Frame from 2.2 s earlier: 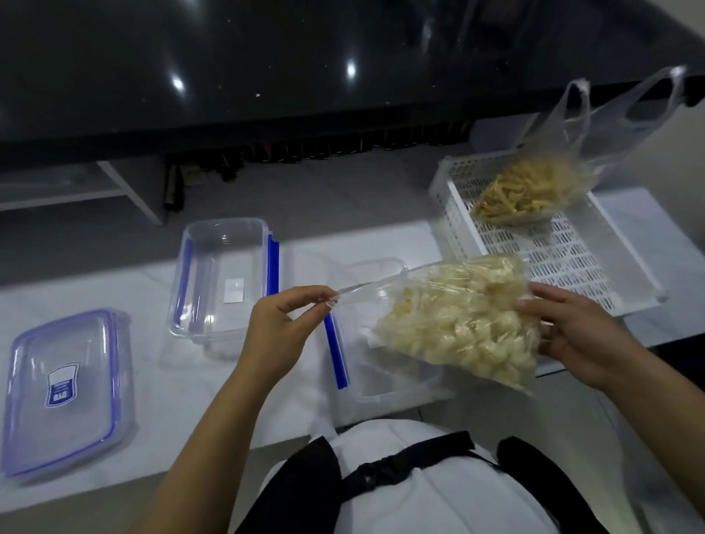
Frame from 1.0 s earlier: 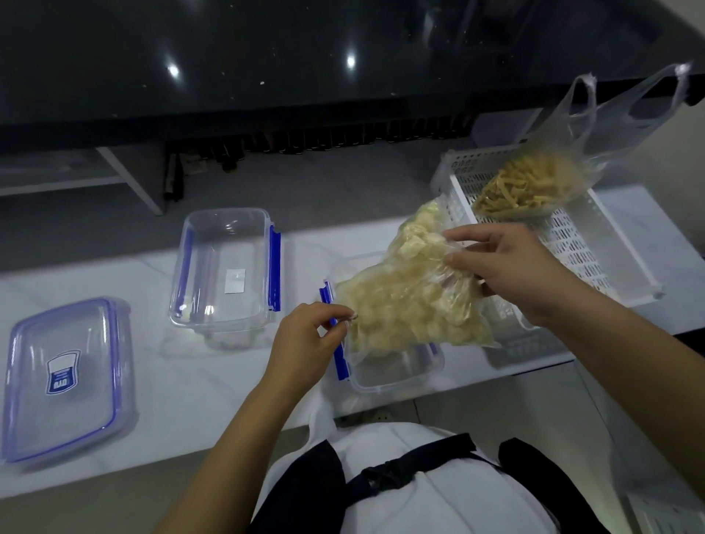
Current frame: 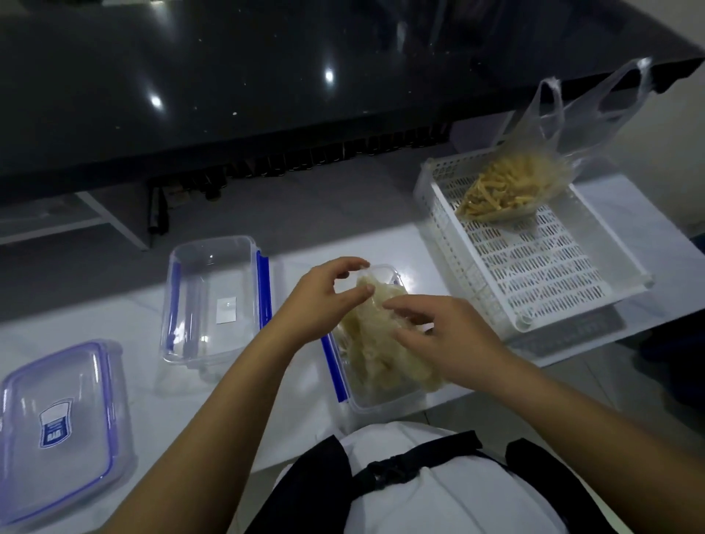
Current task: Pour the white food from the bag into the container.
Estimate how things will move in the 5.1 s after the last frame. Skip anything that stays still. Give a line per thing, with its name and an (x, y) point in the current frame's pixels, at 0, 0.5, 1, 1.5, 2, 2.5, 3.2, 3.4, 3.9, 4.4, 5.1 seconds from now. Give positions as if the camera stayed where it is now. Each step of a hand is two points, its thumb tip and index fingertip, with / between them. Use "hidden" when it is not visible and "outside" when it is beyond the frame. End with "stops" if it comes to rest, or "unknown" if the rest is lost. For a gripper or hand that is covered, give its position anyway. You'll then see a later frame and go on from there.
clear plastic bag for white food: (380, 336) (395, 338) (390, 334) (392, 318) (401, 286) (406, 275) (384, 247) (377, 245) (386, 236) (383, 237) (405, 230)
left hand: (371, 283)/(371, 264) (364, 274)/(371, 272) (348, 244)/(356, 242) (354, 272)/(358, 239) (344, 254)/(355, 243) (352, 272)/(367, 270) (326, 254)/(341, 249) (325, 252)/(341, 246) (325, 241)/(342, 236) (326, 244)/(340, 240) (352, 240)/(368, 237)
right hand: (389, 328)/(380, 300) (440, 393)/(440, 388) (477, 350)/(473, 345) (433, 370)/(447, 329) (467, 317)/(462, 308) (439, 328)/(433, 321) (415, 298)/(413, 305) (430, 285)/(425, 294) (425, 286)/(422, 293) (417, 285)/(409, 289) (450, 268)/(446, 264)

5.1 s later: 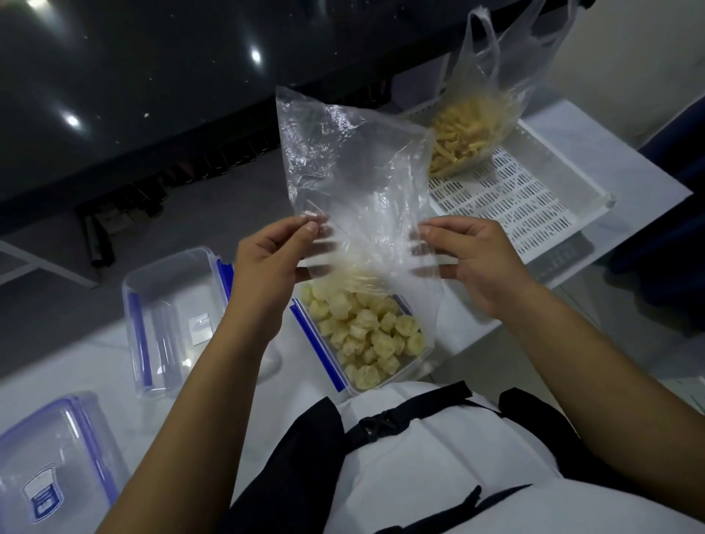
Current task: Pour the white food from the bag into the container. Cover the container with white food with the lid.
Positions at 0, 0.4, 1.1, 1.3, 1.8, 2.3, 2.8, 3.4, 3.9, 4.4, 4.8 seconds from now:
clear plastic bag for white food: (361, 204) (365, 198) (397, 204) (455, 189) (528, 197) (522, 216) (512, 212) stops
clear container with blue clips: (359, 334) (359, 334) (359, 334) (359, 334) (359, 334) (359, 334) (359, 334) (359, 334) (359, 334) (361, 322) (350, 299)
left hand: (310, 227)/(326, 220) (298, 234)/(311, 227) (324, 216)/(332, 204) (374, 186)/(380, 163) (472, 174)/(479, 166) (493, 185)/(511, 181) (525, 242)/(484, 204) (466, 217)/(424, 188) (426, 222)/(385, 186) (347, 345)/(314, 336) (337, 307)/(329, 298)
right hand: (418, 233)/(413, 230) (436, 233)/(433, 228) (470, 226)/(471, 221) (516, 224)/(519, 224) (556, 260)/(567, 254) (541, 193)/(526, 160) (492, 234)/(499, 198) (518, 192)/(506, 163) (518, 124)/(529, 78) (406, 330)/(389, 271) (373, 300)/(363, 241)

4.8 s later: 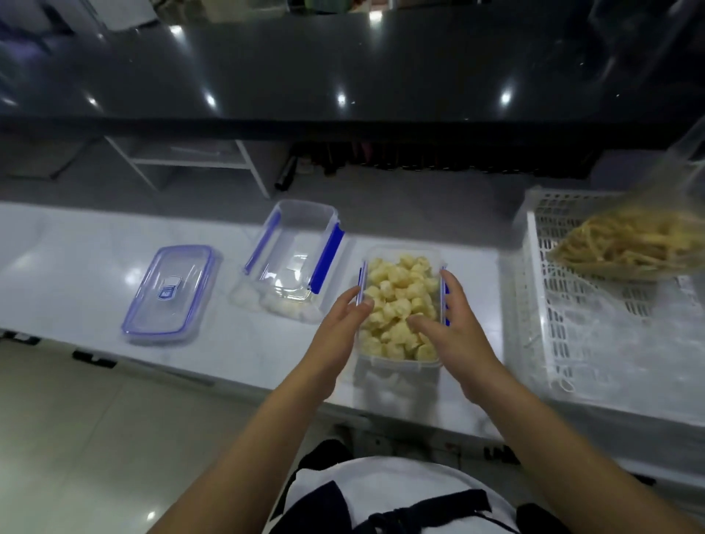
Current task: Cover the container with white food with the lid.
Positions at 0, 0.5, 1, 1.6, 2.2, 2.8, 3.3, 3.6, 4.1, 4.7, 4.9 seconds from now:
clear container with blue clips: (401, 310) (398, 292) (398, 292) (398, 292) (398, 292) (398, 292) (396, 292) (395, 301) (389, 331) stops
clear lid with blue rim: (170, 291) (170, 291) (162, 287) (142, 278) (284, 232) (421, 264) (407, 284) (404, 293) (399, 324) stops
left hand: (375, 299)/(376, 289) (273, 297)/(253, 265) (152, 324)/(132, 297) (118, 313)/(103, 286) (236, 277)/(218, 235) (340, 296)/(335, 253) (355, 302)/(354, 280) (355, 308)/(354, 289) (359, 323)/(356, 306) (362, 323)/(356, 287) (363, 324)/(358, 286)
right hand: (409, 317)/(435, 267) (313, 314)/(323, 269) (167, 336)/(177, 287) (136, 324)/(161, 276) (242, 233)/(315, 217) (355, 267)/(450, 237) (350, 292)/(424, 262) (347, 305)/(423, 274) (368, 362)/(398, 291) (380, 382)/(392, 293) (380, 381)/(393, 294)

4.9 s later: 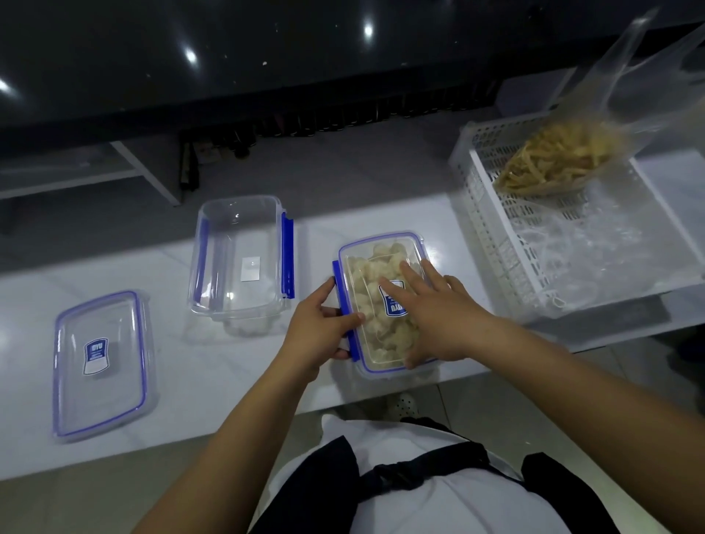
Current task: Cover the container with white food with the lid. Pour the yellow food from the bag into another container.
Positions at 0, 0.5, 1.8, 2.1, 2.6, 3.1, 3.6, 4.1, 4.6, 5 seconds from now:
clear container with blue clips: (386, 308) (392, 308) (392, 270) (407, 237) (404, 241) (424, 232) stops
clear lid with blue rim: (391, 299) (392, 301) (390, 260) (407, 227) (405, 230) (422, 223) stops
handled plastic bag of yellow sticks: (564, 152) (564, 152) (564, 152) (564, 152) (564, 152) (564, 152) (558, 153) (559, 151) (558, 151) (574, 133)
left hand: (362, 314)/(337, 275) (355, 310)/(336, 267) (353, 270)/(342, 228) (372, 242)/(362, 206) (384, 262)/(376, 223) (413, 292)/(425, 246) (427, 281)/(435, 233) (425, 284)/(436, 234) (428, 283)/(441, 233) (415, 263)/(398, 210)
right hand: (403, 363)/(381, 272) (414, 306)/(428, 250) (422, 258)/(434, 230) (438, 235)/(445, 205) (424, 261)/(428, 233) (639, 100)/outside (613, 21)/outside (649, 40)/(637, 1) (651, 38)/(655, 3) outside

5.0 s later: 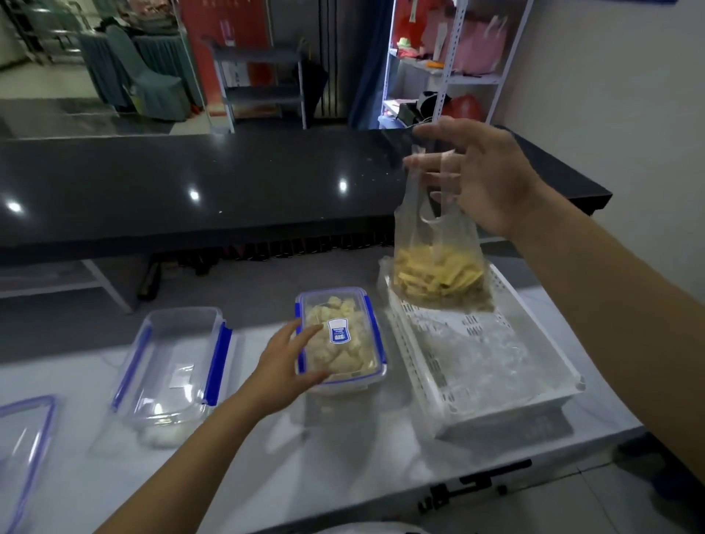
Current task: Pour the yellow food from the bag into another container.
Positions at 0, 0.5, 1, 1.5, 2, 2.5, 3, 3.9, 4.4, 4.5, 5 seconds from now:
handled plastic bag of yellow sticks: (441, 268) (276, 308) (233, 414) (247, 443) (283, 447) (273, 444) (289, 384) (292, 384) (299, 417) (298, 421) (283, 432)
left hand: (327, 369)/(317, 321) (159, 370)/(147, 335) (146, 397)/(135, 360) (217, 406)/(219, 326) (276, 373)/(282, 361) (260, 366)/(277, 355) (196, 228)/(200, 193) (110, 293)/(130, 280) (146, 320)/(148, 315) (152, 320)/(159, 315) (170, 326)/(178, 320)
right hand: (439, 126)/(414, 135) (326, 124)/(260, 130) (191, 258)/(165, 278) (173, 339)/(166, 339) (288, 296)/(261, 305) (345, 399)/(331, 408) (323, 407)/(271, 403) (303, 388)/(286, 375) (261, 426)/(275, 409) (242, 428)/(263, 415) (210, 438)/(238, 424)

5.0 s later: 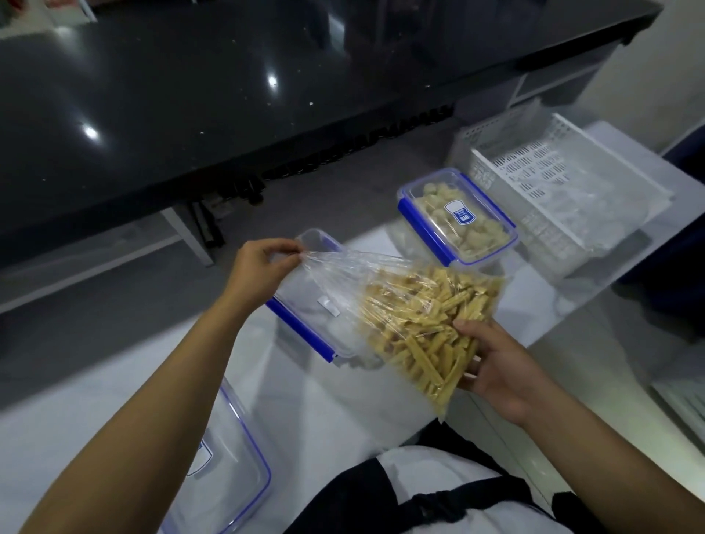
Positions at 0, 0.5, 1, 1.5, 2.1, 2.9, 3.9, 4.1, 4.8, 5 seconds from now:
handled plastic bag of yellow sticks: (421, 322) (467, 335) (459, 332) (448, 334) (422, 325) (401, 331) (391, 335) (388, 333) (384, 323) (388, 320)
left hand: (301, 256)/(303, 249) (323, 321)/(330, 315) (322, 327)/(330, 323) (324, 334)/(331, 329) (333, 338)/(333, 330) (357, 264)/(362, 257) (328, 263)/(329, 255) (328, 275)/(330, 262) (331, 285)/(333, 273) (328, 293)/(335, 283)
right hand: (453, 329)/(446, 315) (513, 333)/(496, 313) (509, 321)/(490, 299) (498, 319)/(480, 297) (441, 298)/(434, 263) (403, 327)/(395, 278) (475, 297)/(474, 287) (463, 303)/(462, 293) (452, 308)/(450, 300) (455, 310)/(451, 305)

